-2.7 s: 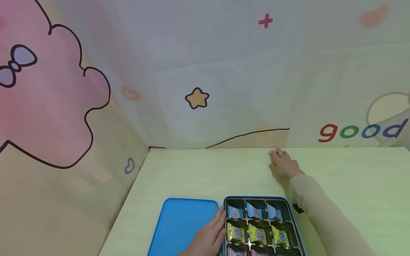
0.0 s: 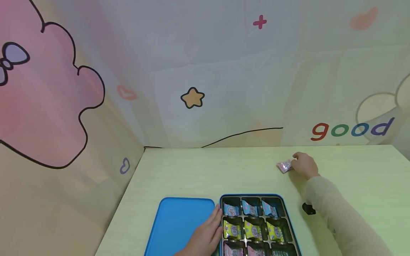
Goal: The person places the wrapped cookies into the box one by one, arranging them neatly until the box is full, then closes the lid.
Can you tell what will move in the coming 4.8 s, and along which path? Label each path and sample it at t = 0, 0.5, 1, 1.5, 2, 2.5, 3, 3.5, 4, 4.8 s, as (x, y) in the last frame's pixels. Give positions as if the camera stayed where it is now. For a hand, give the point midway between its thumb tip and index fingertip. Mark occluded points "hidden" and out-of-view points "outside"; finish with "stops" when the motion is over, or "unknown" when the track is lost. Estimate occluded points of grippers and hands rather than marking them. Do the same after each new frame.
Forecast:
pink wrapped cookie: (284, 166) (283, 166) (282, 165) (283, 166) (286, 162) (287, 163) (287, 168) (287, 174) (285, 180) (284, 186)
right hand: (288, 157) (283, 163) (284, 166) (285, 165) (287, 162) (288, 164) (289, 168) (288, 175) (287, 181) (285, 185)

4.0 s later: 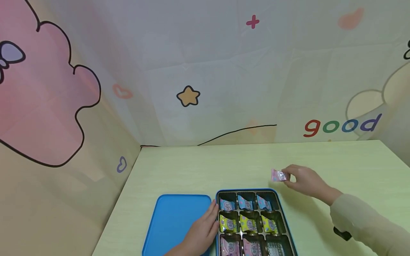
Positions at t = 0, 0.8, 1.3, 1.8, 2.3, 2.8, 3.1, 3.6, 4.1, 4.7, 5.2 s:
pink wrapped cookie: (279, 176) (277, 180) (277, 188) (274, 196) (273, 207) (273, 216) (274, 222) (278, 230) (280, 238) (280, 243) (280, 246)
right hand: (280, 176) (279, 180) (277, 185) (276, 193) (276, 203) (276, 211) (276, 215) (280, 223) (282, 230) (282, 236) (282, 236)

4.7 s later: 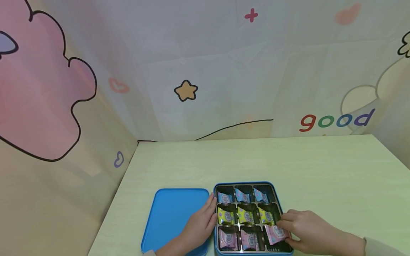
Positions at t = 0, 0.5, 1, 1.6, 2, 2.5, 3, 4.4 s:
right hand: (278, 227) (277, 227) (274, 226) (272, 220) (272, 217) (268, 217) (263, 216) (262, 218)

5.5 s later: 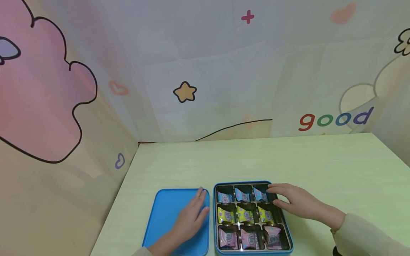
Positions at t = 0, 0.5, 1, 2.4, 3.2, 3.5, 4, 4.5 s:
left hand: (210, 194) (198, 193) (189, 194) (171, 198) (161, 198) (160, 198) (159, 198) (155, 199)
right hand: (267, 191) (263, 187) (249, 185) (212, 187) (201, 194) (200, 196) (199, 198) (197, 199)

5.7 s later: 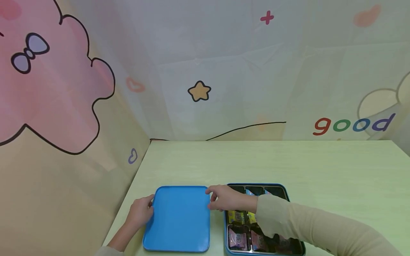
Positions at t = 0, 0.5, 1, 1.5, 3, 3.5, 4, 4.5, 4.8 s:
blue square box lid: (179, 217) (178, 214) (180, 209) (183, 207) (195, 185) (202, 175) (208, 169) (215, 163) (222, 160)
left hand: (159, 196) (157, 193) (158, 189) (160, 189) (169, 169) (173, 160) (178, 156) (185, 152) (191, 149)
right hand: (208, 195) (208, 188) (210, 185) (213, 183) (223, 162) (229, 153) (236, 147) (244, 143) (250, 141)

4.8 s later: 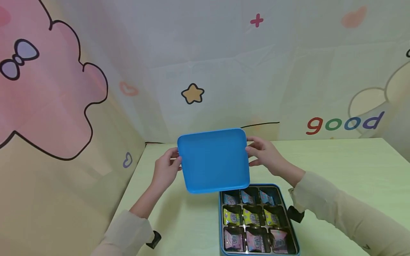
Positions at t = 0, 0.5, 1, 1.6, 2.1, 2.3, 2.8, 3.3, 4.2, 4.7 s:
blue square box lid: (214, 161) (222, 158) (231, 157) (240, 158) (245, 159) (246, 160) (248, 163) (249, 167) (252, 178) (257, 185)
left hand: (185, 151) (194, 147) (202, 148) (210, 148) (214, 150) (215, 151) (216, 154) (217, 157) (221, 173) (226, 181)
right hand: (243, 142) (252, 139) (260, 139) (269, 141) (273, 145) (274, 147) (278, 151) (281, 157) (283, 170) (277, 178)

